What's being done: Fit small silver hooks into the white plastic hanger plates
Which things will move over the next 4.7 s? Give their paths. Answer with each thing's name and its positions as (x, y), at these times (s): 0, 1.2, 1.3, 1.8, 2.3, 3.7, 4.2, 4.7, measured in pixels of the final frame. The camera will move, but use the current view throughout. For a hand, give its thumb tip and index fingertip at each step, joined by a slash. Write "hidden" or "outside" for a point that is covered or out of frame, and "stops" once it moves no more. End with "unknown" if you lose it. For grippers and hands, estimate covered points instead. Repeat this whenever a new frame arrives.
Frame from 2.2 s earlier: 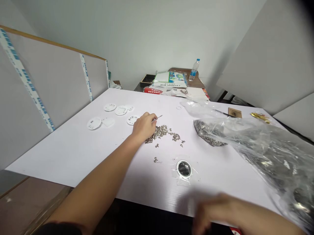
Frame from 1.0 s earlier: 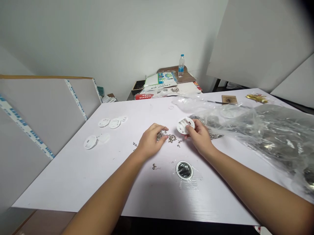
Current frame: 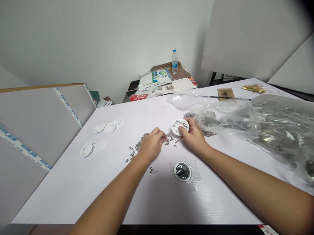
round white plastic plate: (180, 127) (174, 131) (176, 130) (173, 135) (169, 135) stops
thin dark metal tool: (167, 135) (151, 132) (150, 132) (152, 133) (152, 134) (154, 135) (157, 135) (156, 134)
left hand: (164, 138)/(166, 139) (160, 132)/(162, 133) (160, 132)/(161, 133) (164, 135)/(163, 135) (163, 137)/(161, 136) stops
right hand: (181, 127)/(182, 124) (174, 132)/(175, 125) (175, 131)/(176, 121) (175, 132)/(180, 129) (171, 137)/(170, 128) (170, 142)/(169, 132) (171, 138)/(171, 133) (170, 139)/(172, 133)

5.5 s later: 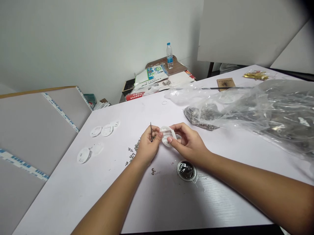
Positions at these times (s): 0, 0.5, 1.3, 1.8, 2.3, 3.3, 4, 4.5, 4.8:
round white plastic plate: (167, 136) (167, 140) (182, 146) (182, 146) (182, 146) (183, 146) stops
thin dark metal tool: (151, 132) (151, 133) (172, 143) (173, 142) stops
left hand: (164, 131)/(161, 133) (163, 134)/(161, 139) (163, 145)/(172, 144) (163, 145)/(173, 144) (163, 146)/(170, 148) (163, 146)/(172, 147) (166, 148)/(174, 148) (165, 148)/(173, 147) (162, 147)/(172, 146)
right hand: (169, 139)/(170, 132) (167, 160)/(158, 127) (182, 152)/(172, 138) (182, 152)/(174, 140) (182, 152)/(174, 141) (182, 152)/(176, 141) stops

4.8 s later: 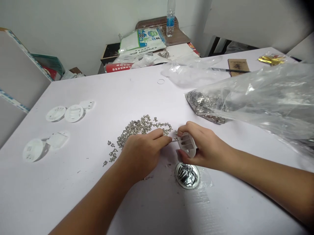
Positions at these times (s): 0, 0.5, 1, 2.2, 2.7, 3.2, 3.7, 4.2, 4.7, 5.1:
round white plastic plate: (187, 144) (189, 138) (190, 142) (187, 140) (186, 136) (183, 143) (184, 146) (184, 146) (184, 151) (184, 151)
thin dark metal tool: (174, 140) (168, 144) (163, 148) (152, 139) (89, 166) (90, 155) (155, 134) (157, 137) (160, 139) (160, 138)
left hand: (155, 145)/(169, 142) (177, 148)/(182, 142) (183, 155)/(175, 154) (171, 150)/(167, 134) (101, 174)/(102, 164) (100, 160)/(101, 163) (172, 142)/(167, 139) (168, 143)/(170, 141) (172, 146)/(169, 142) (174, 146)/(170, 144)
right hand: (182, 151)/(178, 138) (199, 135)/(183, 131) (193, 142)/(186, 146) (186, 146)/(184, 144) (184, 145)/(182, 130) (184, 150)/(180, 137) (185, 154)/(180, 142) (187, 152)/(179, 136) (184, 156)/(183, 151) (186, 155)/(186, 152)

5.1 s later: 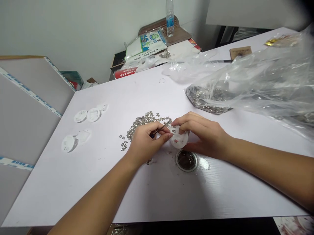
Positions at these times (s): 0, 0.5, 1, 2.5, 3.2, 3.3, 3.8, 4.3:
round white plastic plate: (179, 137) (180, 138) (183, 146) (184, 138) stops
thin dark metal tool: (160, 129) (157, 129) (155, 129) (177, 138) (177, 138) (177, 138) (178, 137) (179, 137)
left hand: (172, 134)/(169, 133) (169, 136)/(169, 135) (172, 145)/(168, 144) (162, 138)/(174, 138) (157, 142)/(172, 142) (158, 142)/(172, 143) (159, 144)/(172, 144) (161, 144)/(174, 143)
right hand: (182, 141)/(180, 137) (183, 144)/(182, 138) (181, 154)/(188, 146) (190, 145)/(175, 132) (189, 143)/(179, 138) (189, 143)/(181, 139) (190, 144)/(186, 139) (190, 144)/(187, 139)

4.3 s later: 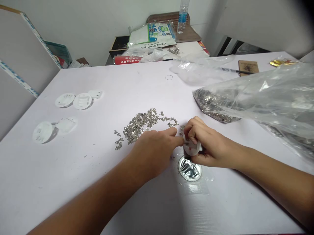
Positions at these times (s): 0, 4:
round white plastic plate: (82, 101) (55, 108)
thin dark metal tool: (185, 142) (94, 98)
left hand: (163, 148)/(178, 148) (98, 105)/(92, 98)
right hand: (196, 151)/(198, 146) outside

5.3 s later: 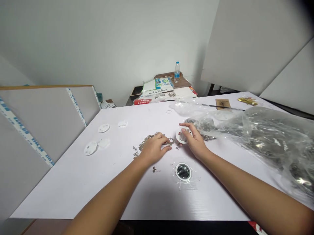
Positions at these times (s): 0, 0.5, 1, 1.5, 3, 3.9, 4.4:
round white plastic plate: (183, 135) (181, 135) (181, 140) (177, 141) (172, 145) (176, 144) (181, 148)
thin dark metal tool: (167, 144) (170, 146) (161, 139) (156, 137) (160, 140) (164, 142) (174, 146)
left hand: (170, 146)/(170, 144) (168, 147)/(170, 147) (168, 139)/(166, 140) (168, 138)/(165, 134) (167, 141)/(166, 139) (171, 144)/(170, 140) (167, 148)/(173, 147)
right hand: (183, 129)/(180, 126) (183, 130)/(179, 127) (177, 135)/(178, 132) (174, 143)/(174, 135) (173, 147)/(169, 143) (171, 152)/(170, 135) (179, 157)/(175, 143)

